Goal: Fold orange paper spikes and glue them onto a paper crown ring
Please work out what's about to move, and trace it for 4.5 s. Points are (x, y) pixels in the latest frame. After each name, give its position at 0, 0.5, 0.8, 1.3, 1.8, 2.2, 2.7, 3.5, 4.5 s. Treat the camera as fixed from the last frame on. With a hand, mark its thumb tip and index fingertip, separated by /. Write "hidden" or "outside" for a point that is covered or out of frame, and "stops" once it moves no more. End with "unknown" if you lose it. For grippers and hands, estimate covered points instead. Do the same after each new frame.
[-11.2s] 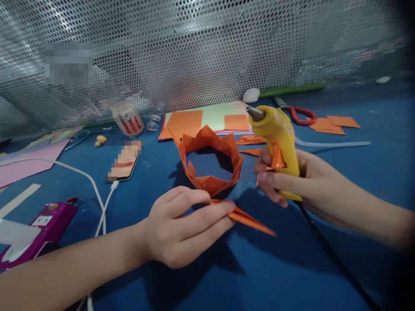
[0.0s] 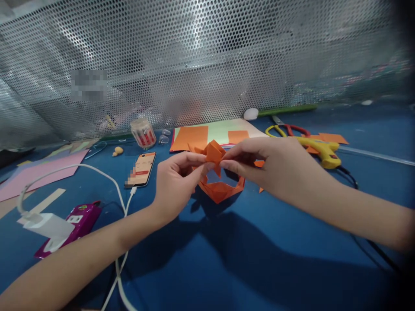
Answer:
folded orange paper spike: (215, 155) (218, 158) (220, 160) (220, 168) (220, 169) (222, 167) (221, 168) stops
left hand: (229, 165)/(210, 165) (233, 166)/(215, 169) (233, 168)/(217, 169) (220, 174)/(219, 168) (217, 176)/(221, 171) (220, 179)/(221, 164) (218, 187)/(223, 152) (211, 189)/(221, 153) (214, 188)/(221, 152)
right hand: (221, 165)/(225, 172) (225, 169)/(225, 178) (224, 171)/(226, 179) (225, 176)/(231, 187) (224, 179)/(234, 190) (224, 179)/(236, 191) (222, 179)/(235, 193) (227, 190)/(236, 196) (228, 190)/(237, 193)

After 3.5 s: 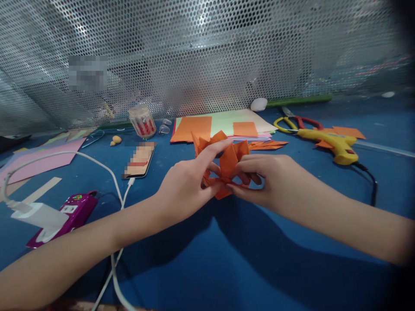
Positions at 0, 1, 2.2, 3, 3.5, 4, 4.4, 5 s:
left hand: (215, 182)/(229, 142) (219, 181)/(228, 141) (215, 185)/(237, 143) (214, 184)/(235, 148) (218, 184)/(234, 148) (218, 185)/(236, 150) (216, 187)/(235, 153) (215, 185)/(234, 158)
right hand: (233, 184)/(243, 191) (234, 184)/(245, 188) (233, 187)/(237, 194) (231, 187)/(244, 194) (232, 186)/(237, 191) (232, 188)/(240, 195) (231, 191)/(236, 198) (233, 191)/(234, 195)

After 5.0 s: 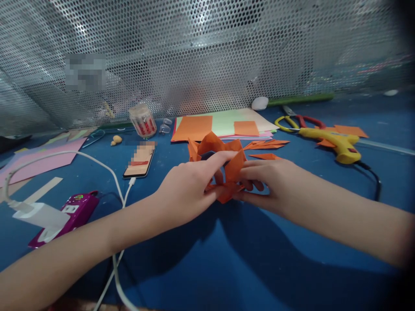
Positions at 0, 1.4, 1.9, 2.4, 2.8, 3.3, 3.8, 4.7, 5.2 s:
yellow hot glue gun: (338, 143) (338, 143) (338, 143) (338, 143) (338, 143) (338, 143) (338, 143) (338, 143) (339, 133)
orange paper crown ring: (219, 167) hidden (219, 156) (219, 156) (219, 155) (219, 153) (218, 151) (217, 157) (217, 157)
folded orange paper spike: (235, 166) hidden (244, 147) (241, 148) (239, 148) (228, 146) (202, 144) (203, 150) (203, 150)
folded orange paper spike: hidden hidden (277, 178) (277, 178) (277, 178) (277, 178) (277, 173) (251, 208) (244, 188)
left hand: (217, 184)/(236, 157) (242, 223)/(250, 213) (243, 225)/(250, 219) (243, 225)/(248, 220) (243, 224)/(248, 217) (233, 204)/(245, 181) (220, 178)/(219, 170) (249, 211)/(244, 218) (234, 196)/(234, 197)

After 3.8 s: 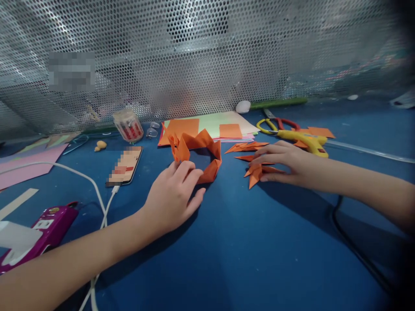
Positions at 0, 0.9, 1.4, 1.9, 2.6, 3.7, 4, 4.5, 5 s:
yellow hot glue gun: (307, 141) (307, 141) (308, 135) (309, 131) (271, 144) (265, 177) (266, 179) (271, 184) (275, 195)
folded orange paper spike: (255, 176) (228, 213) (223, 193) (225, 207) (219, 201) stops
left hand: (200, 184)/(200, 176) (227, 216)/(223, 223) (214, 201)/(215, 203) (214, 213)/(210, 218) (210, 205)/(208, 214) stops
right hand: (256, 178)/(247, 173) (240, 201)/(241, 193) unknown

